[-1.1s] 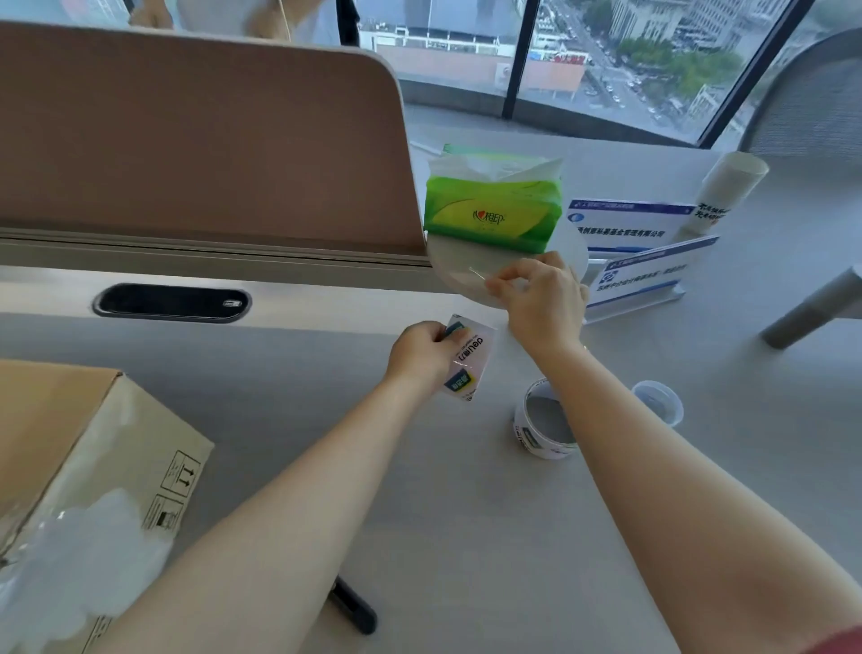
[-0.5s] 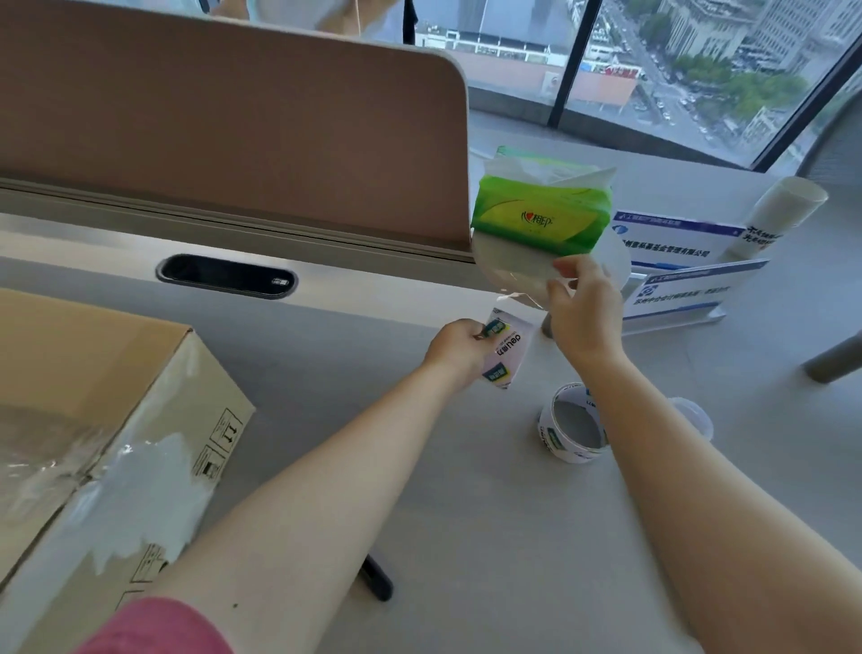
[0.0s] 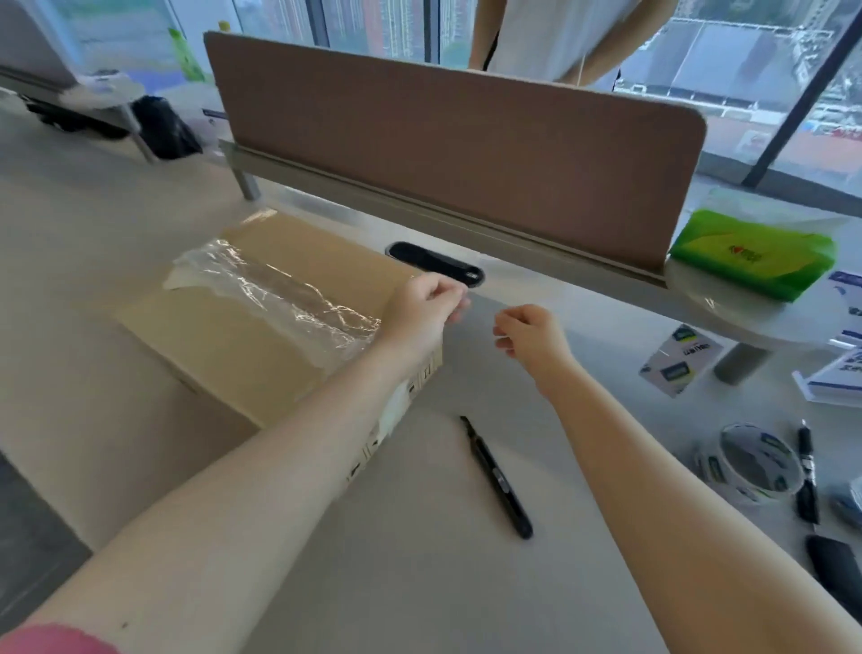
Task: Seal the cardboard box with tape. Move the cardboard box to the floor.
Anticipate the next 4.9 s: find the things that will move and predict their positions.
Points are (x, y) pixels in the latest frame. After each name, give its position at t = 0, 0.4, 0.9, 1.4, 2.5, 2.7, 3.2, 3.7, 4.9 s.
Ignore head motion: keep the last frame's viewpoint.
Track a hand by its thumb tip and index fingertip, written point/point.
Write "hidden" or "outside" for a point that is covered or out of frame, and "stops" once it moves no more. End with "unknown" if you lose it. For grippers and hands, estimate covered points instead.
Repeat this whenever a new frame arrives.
brown cardboard box: (283, 330) (283, 330) (283, 330) (283, 330) (294, 335) (301, 337) (326, 321) (345, 426) hidden
left hand: (453, 288)/(467, 296) (350, 320)/(355, 299) (364, 335)/(370, 310) (361, 331)/(371, 308) (233, 245)/(239, 265) (232, 241)/(238, 265) (246, 216)/(258, 235) (330, 243)/(350, 268) unknown
right hand: (497, 317)/(492, 328) (409, 343)/(398, 365) (393, 357)/(396, 371) (385, 357)/(387, 389) (386, 324)/(385, 352) (397, 326)/(408, 357) (443, 319)/(459, 355) (460, 596)/(419, 624) unknown

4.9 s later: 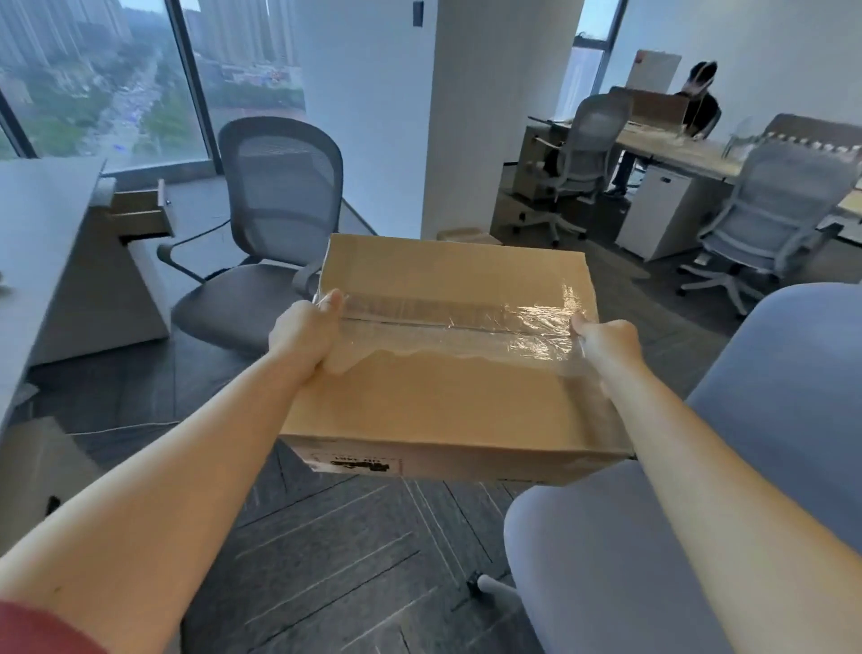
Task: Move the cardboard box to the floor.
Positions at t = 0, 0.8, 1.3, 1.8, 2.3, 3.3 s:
brown cardboard box: (455, 357) (471, 244) (502, 219) (516, 193) (505, 167) (480, 196)
left hand: (332, 289)/(322, 318) (408, 189)/(400, 211) (458, 176)/(452, 196) (477, 161)/(469, 177) (472, 141)/(466, 155) (459, 182)/(455, 194)
right hand: (570, 310)/(570, 331) (540, 219)/(539, 229) (556, 197)/(558, 202) (558, 170)/(561, 173) (539, 148)/(542, 150) (499, 180)/(502, 182)

